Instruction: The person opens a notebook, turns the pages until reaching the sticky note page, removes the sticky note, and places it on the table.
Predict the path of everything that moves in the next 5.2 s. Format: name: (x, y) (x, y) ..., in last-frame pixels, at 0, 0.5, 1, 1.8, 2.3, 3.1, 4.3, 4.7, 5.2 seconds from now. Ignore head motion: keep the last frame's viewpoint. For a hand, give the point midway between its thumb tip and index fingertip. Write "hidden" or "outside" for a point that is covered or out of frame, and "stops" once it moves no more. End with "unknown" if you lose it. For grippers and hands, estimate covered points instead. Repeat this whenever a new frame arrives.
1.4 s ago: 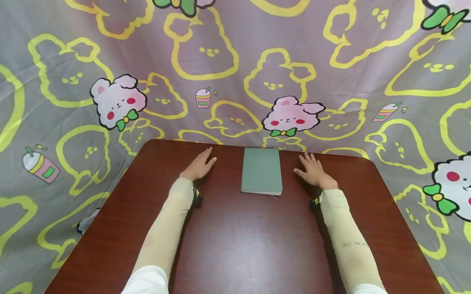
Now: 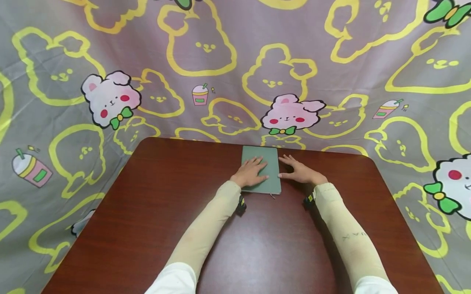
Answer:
green-covered notebook: (261, 169) (261, 169) (261, 169) (260, 166) (259, 167) (255, 168) (243, 167) stops

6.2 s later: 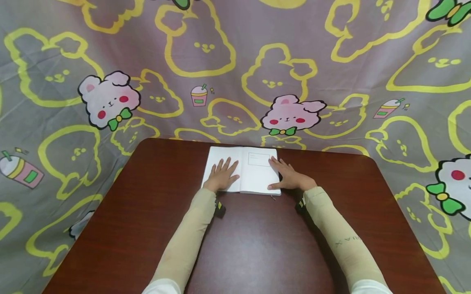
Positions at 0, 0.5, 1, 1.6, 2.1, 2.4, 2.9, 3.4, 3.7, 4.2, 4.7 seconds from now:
left hand: (237, 168) (237, 168) (242, 175) (254, 190) (253, 191) (253, 190) (252, 189) (250, 188) (249, 187) (245, 183) (242, 170)

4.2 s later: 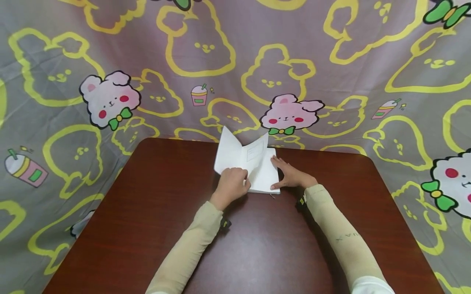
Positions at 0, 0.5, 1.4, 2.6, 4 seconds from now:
left hand: (244, 181) (242, 169) (223, 167) (203, 184) (235, 167)

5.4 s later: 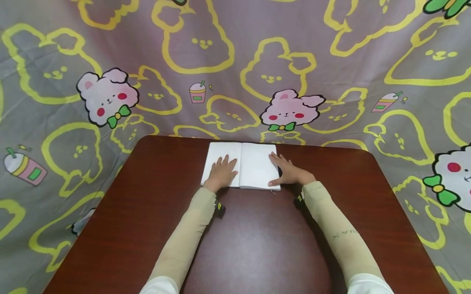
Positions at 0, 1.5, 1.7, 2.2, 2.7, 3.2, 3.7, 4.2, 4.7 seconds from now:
left hand: (237, 165) (249, 185) (249, 184) (246, 185) (240, 184) (236, 179) (227, 167) (213, 171) (201, 181)

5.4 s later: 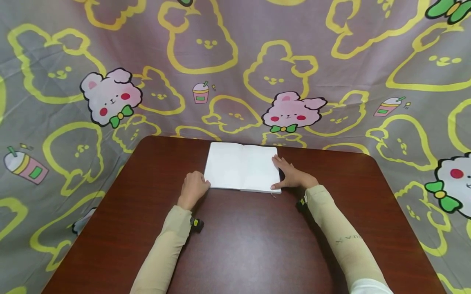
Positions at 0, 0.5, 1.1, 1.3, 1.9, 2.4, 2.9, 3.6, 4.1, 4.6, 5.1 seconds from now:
left hand: (202, 185) (205, 179) (224, 165) (233, 160) (239, 161) (237, 162) (237, 162) (237, 163) (244, 170) (254, 180) (255, 186)

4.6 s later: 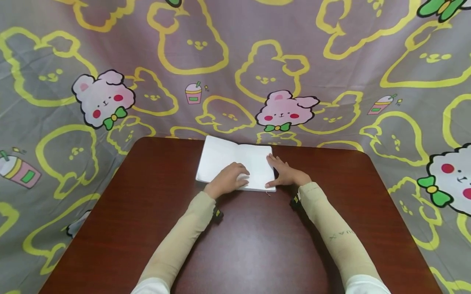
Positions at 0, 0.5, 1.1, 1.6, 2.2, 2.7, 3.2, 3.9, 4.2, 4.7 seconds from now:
left hand: (248, 179) (250, 184) (249, 185) (247, 185) (240, 181) (233, 173) (229, 163) (219, 164) (210, 168) (201, 176)

